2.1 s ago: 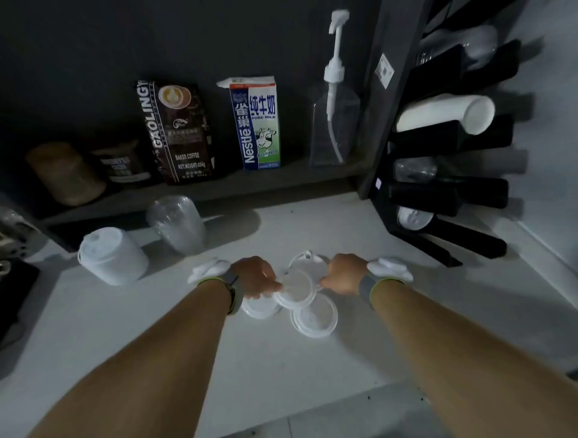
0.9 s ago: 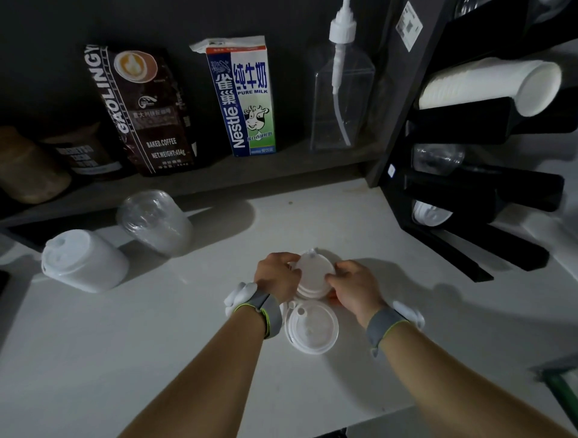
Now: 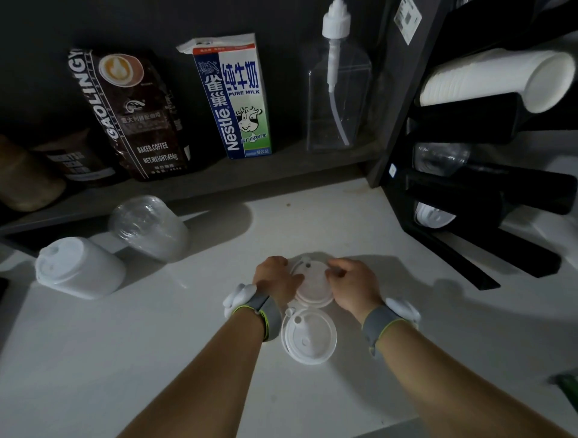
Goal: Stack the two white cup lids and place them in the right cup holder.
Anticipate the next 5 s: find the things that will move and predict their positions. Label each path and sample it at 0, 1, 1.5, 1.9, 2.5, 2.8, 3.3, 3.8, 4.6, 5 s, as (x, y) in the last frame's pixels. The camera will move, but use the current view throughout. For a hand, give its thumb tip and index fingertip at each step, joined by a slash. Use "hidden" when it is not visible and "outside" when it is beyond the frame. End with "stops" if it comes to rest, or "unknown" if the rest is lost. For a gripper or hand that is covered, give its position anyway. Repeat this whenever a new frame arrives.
white cup lid: (312, 281) (313, 336) (311, 337) (307, 347) (253, 312) (251, 314) (247, 312) (347, 285) (531, 253) (489, 231)
left hand: (303, 273)/(288, 266) (294, 342)/(290, 336) (291, 340)/(289, 331) (288, 351)/(284, 335) (233, 306)/(227, 294) (234, 309)/(224, 297) (230, 319)/(231, 318) (340, 299)/(337, 281) (530, 268)/(513, 252) (483, 241)/(467, 234)
right hand: (329, 269)/(329, 265) (320, 319)/(317, 313) (323, 319)/(318, 315) (322, 330)/(322, 325) (264, 303)/(267, 298) (261, 303)/(266, 308) (258, 304)/(265, 306) (377, 283)/(381, 271) (567, 248)/(556, 232) (521, 230)/(515, 220)

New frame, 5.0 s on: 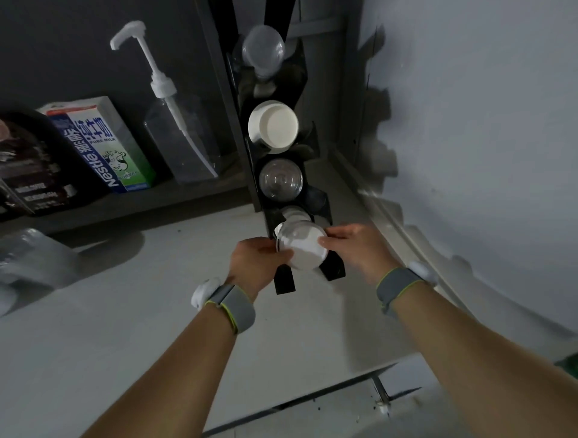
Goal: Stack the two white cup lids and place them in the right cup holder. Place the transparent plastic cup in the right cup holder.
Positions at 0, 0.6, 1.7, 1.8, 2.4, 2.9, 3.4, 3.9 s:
white cup lid: (302, 244) (295, 232) stops
transparent plastic cup: (38, 258) (38, 258) (38, 258) (38, 258) (38, 258) (39, 259) (48, 259) (64, 298)
left hand: (290, 252)/(284, 248) (285, 239)/(272, 239) (14, 410)/(24, 376) outside outside outside/(26, 260) (9, 259)/(34, 261) (18, 299)/(38, 302)
right hand: (320, 241)/(323, 233) (315, 227)/(318, 232) (143, 365)/(162, 358) (112, 370)/(134, 361) (74, 286)/(98, 280) (13, 234)/(42, 247) (44, 242)/(48, 253) (51, 276)/(68, 285)

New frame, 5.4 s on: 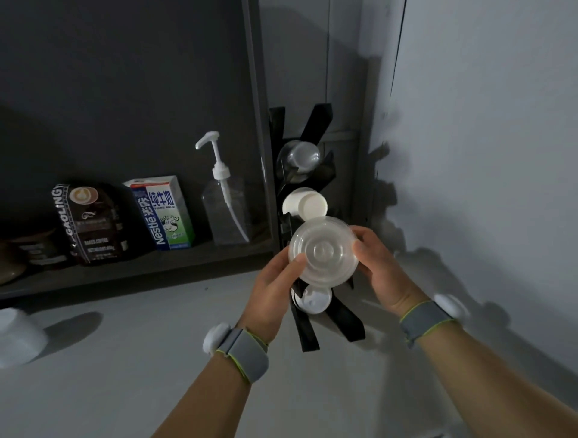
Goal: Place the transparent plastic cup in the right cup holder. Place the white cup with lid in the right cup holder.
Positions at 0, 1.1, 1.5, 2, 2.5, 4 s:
white cup with lid: (18, 337) (18, 337) (18, 337) (18, 337) (18, 337) (3, 353)
left hand: (304, 259)/(311, 249) (299, 254)/(297, 254) (247, 302)/(241, 291) (35, 402)/(40, 377) outside outside
right hand: (351, 243)/(337, 235) (324, 257)/(331, 257) (344, 283)/(355, 282) (148, 363)/(157, 367) (86, 362)/(86, 369) outside/(19, 352)

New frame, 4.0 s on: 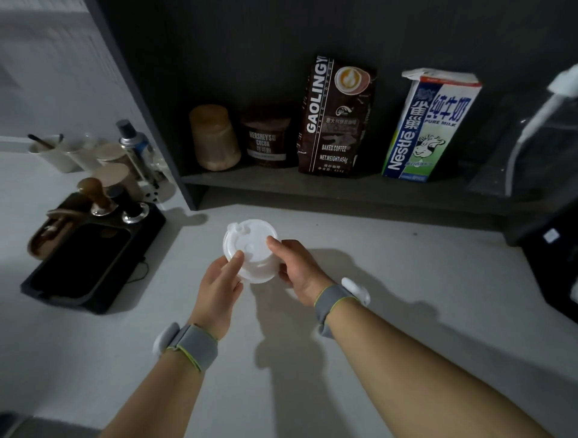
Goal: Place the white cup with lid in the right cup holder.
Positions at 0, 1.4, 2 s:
white cup with lid: (253, 250) outside outside
left hand: (244, 256)/(251, 258) outside outside
right hand: (263, 243)/(267, 254) outside outside

